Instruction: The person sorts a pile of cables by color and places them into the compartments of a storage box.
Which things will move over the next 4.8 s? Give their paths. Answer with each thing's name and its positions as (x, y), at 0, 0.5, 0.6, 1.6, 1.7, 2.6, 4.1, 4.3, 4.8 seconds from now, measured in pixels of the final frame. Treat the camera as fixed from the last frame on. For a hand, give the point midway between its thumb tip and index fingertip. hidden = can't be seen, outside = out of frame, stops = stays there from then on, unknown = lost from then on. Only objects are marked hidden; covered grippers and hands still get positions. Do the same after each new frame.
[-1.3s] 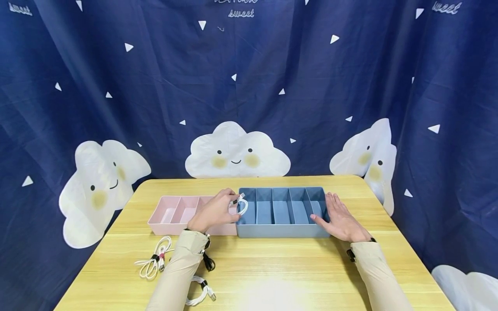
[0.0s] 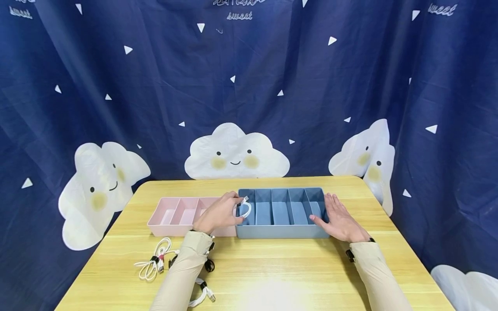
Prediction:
left hand: (242, 210) (243, 210) (243, 210) (245, 210) (245, 210) (248, 208) (238, 206) (235, 205) (219, 205)

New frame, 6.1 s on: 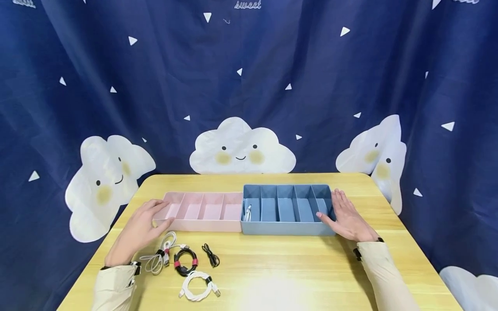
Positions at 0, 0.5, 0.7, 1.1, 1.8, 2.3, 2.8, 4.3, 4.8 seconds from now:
left hand: (167, 212) (165, 223) (166, 228) (163, 237) (165, 249) (168, 254) (167, 255) (167, 251) (168, 248)

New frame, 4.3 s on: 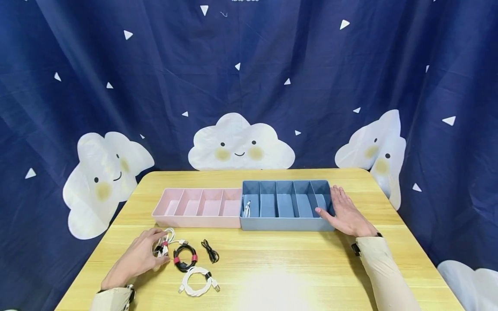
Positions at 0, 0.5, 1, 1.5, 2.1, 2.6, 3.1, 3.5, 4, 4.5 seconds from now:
small white cable with red tie: (165, 244) (165, 243) (168, 241) (169, 239) (170, 237) (173, 235) (175, 234) (177, 231) (179, 229) (181, 226)
left hand: (166, 248) (167, 245) (168, 243) (169, 241) (171, 238) (173, 236) (176, 234) (178, 232) (180, 229) (181, 227)

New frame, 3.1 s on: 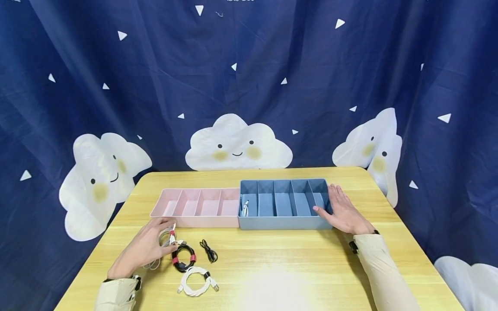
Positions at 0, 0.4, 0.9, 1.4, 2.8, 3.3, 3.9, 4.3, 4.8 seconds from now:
small white cable with red tie: (173, 234) (175, 231) (177, 229) (179, 226) (191, 217) (196, 215) (202, 211) (206, 210) (211, 209)
left hand: (174, 234) (176, 232) (178, 230) (179, 227) (191, 219) (197, 215) (202, 211) (207, 209) (213, 208)

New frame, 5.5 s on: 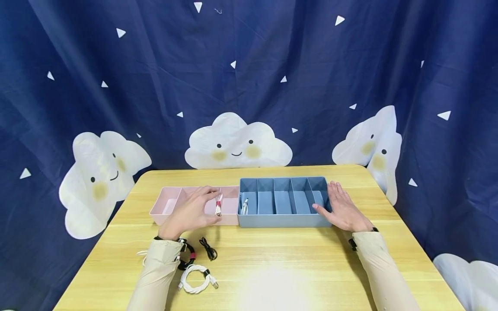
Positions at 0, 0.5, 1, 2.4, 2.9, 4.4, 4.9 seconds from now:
small white cable with red tie: (219, 205) (230, 203) (237, 200) (251, 200) (254, 200) (259, 199) (260, 199)
left hand: (219, 205) (232, 201) (238, 201) (253, 201) (256, 202) (262, 201) (263, 200)

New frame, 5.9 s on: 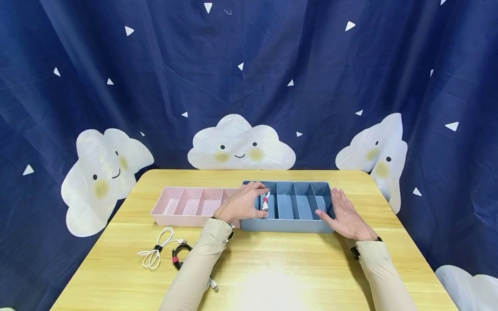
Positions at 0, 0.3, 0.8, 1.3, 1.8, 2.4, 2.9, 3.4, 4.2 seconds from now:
small white cable with red tie: (265, 202) (267, 203) (268, 203) (268, 203) (269, 204) (270, 213) stops
left hand: (268, 203) (269, 204) (269, 206) (270, 206) (271, 206) (268, 205) (259, 204) (247, 205) (221, 211)

